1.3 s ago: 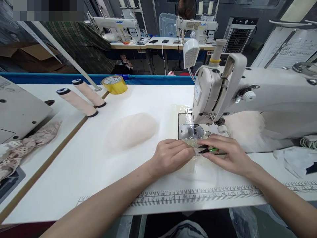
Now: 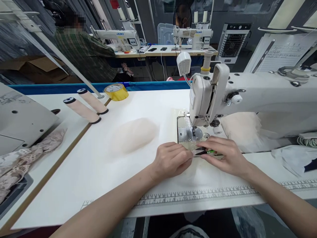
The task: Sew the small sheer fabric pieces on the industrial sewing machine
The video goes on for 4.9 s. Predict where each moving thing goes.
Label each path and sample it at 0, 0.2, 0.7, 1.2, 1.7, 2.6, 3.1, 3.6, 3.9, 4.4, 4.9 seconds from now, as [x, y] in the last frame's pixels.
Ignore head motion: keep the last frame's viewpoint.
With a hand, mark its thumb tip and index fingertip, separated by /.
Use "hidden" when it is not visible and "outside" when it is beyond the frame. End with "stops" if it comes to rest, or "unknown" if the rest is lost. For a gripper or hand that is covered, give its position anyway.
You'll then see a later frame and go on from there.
green thread snips: [208, 152] [207, 157] [204, 154] [205, 153] [206, 154] [207, 152] [218, 153] [218, 149] [218, 146] [224, 157] [221, 161]
small sheer fabric piece: [195, 157] [193, 160] [195, 160] [196, 159] [195, 158] [196, 157] [197, 155] [199, 153] [201, 155] [198, 167] [195, 171]
left hand: [189, 154]/[192, 158] [187, 152]/[189, 159] [188, 152]/[188, 159] [190, 151]/[190, 158] [188, 152]/[189, 157] [190, 151]/[191, 158] [191, 151]/[191, 157] [194, 150]/[198, 148] [201, 153]/[199, 160] [201, 159]/[200, 164] [197, 161]/[200, 155]
right hand: [203, 155]/[197, 145] [200, 158]/[194, 144] [199, 157]/[192, 142] [199, 156]/[192, 143] [199, 156]/[193, 144] [199, 153]/[192, 141] [199, 160]/[201, 149] [206, 148]/[203, 148] [205, 148]/[206, 152] [222, 154]/[217, 156] [218, 158]/[214, 160]

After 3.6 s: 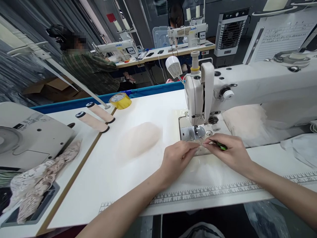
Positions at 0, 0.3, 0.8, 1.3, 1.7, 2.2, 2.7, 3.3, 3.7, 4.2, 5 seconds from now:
green thread snips: [219, 145] [218, 143] [227, 153] [224, 157] [226, 155] [224, 155] [221, 149] [217, 149] [222, 142] [220, 144] [222, 145]
small sheer fabric piece: [201, 151] [203, 153] [201, 165] [199, 169] [204, 168] [204, 163] [202, 158] [204, 160] [204, 153] stops
left hand: [196, 148]/[199, 147] [202, 151]/[201, 158] [203, 157]/[203, 161] [200, 159]/[203, 152] [207, 165]/[202, 170] [208, 161]/[201, 158] [201, 155]/[196, 152] [197, 161]/[197, 167] [198, 158]/[198, 165] [199, 159]/[197, 165] [201, 155]/[201, 146]
right hand: [206, 145]/[204, 146] [205, 146]/[207, 150] [224, 150]/[220, 153] [221, 154]/[217, 157] [214, 153]/[218, 158] [207, 166]/[211, 159] [205, 156]/[208, 156] [202, 165]/[204, 161] [206, 148]/[208, 151] [206, 148]/[207, 152] [207, 146]/[208, 149]

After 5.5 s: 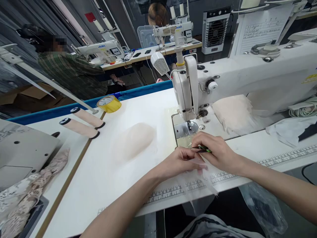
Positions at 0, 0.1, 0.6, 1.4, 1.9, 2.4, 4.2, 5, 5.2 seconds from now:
green thread snips: [204, 149] [213, 142] [211, 145] [220, 147] [214, 144] [215, 143] hidden [266, 131] [269, 135]
small sheer fabric piece: [202, 173] [200, 171] [198, 180] [197, 156] [194, 154] [195, 152] [195, 143] [192, 144] [193, 144]
left hand: [208, 167]/[201, 172] [206, 161]/[202, 165] [205, 167]/[206, 170] [197, 145]/[196, 149] [195, 143]/[198, 140] [196, 144]/[199, 138] [193, 137]/[193, 132] [192, 137]/[194, 135] [191, 139]/[194, 136]
right hand: [199, 147]/[197, 151] [199, 143]/[201, 146] [198, 152]/[202, 159] [202, 152]/[205, 151] [199, 146]/[195, 143] [200, 146]/[200, 148] unknown

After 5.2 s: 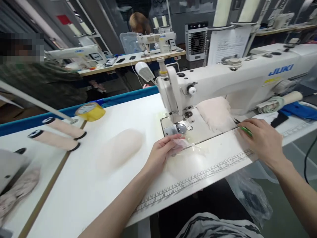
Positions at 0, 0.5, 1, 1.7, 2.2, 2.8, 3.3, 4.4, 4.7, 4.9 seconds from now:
left hand: [178, 140]/[182, 136] [176, 141]/[179, 136] [176, 145]/[175, 149] [176, 148]/[178, 150] [178, 146]/[184, 139] [179, 147]/[182, 145] [179, 147]/[181, 148] stops
right hand: [238, 128]/[236, 127] [186, 138]/[184, 140] [182, 142]/[182, 144] [186, 144]/[183, 146] [191, 147]/[186, 152] [189, 145]/[188, 149] [189, 145]/[187, 150] [190, 145]/[190, 149] stops

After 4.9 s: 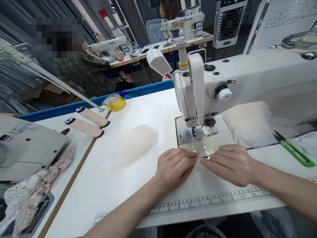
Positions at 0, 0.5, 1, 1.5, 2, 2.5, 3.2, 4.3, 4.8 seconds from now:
small sheer fabric piece: [200, 160] [203, 169] [195, 154] [195, 147] [198, 143] [196, 140] [196, 137] [196, 137] [198, 140]
left hand: [194, 160]/[197, 164] [202, 169]/[205, 172] [191, 155]/[195, 155] [191, 157]/[198, 154] [195, 153]/[199, 144] [194, 151]/[198, 141] [195, 152]/[198, 142] [195, 152]/[198, 141] [191, 155]/[199, 143]
right hand: [210, 162]/[208, 167] [213, 171]/[214, 178] [197, 151]/[199, 155] [199, 141]/[200, 142] [201, 145]/[199, 136] [201, 141]/[199, 133] [202, 141]/[200, 134] [202, 139]/[199, 132] [203, 156]/[202, 146]

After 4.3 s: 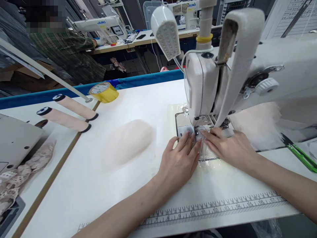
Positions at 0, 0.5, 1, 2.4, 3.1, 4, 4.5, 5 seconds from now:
left hand: [198, 153]/[202, 142] [194, 157]/[203, 144] [199, 140]/[203, 144] [204, 166]/[202, 146] [201, 156]/[200, 142] [201, 156]/[200, 141] [203, 155]/[199, 139] [206, 162]/[206, 143]
right hand: [206, 140]/[202, 131] [207, 158]/[206, 147] [210, 142]/[206, 140] [209, 146]/[204, 147] [203, 145]/[200, 138] [204, 145]/[200, 137] [204, 143]/[200, 134] [215, 133]/[207, 128]

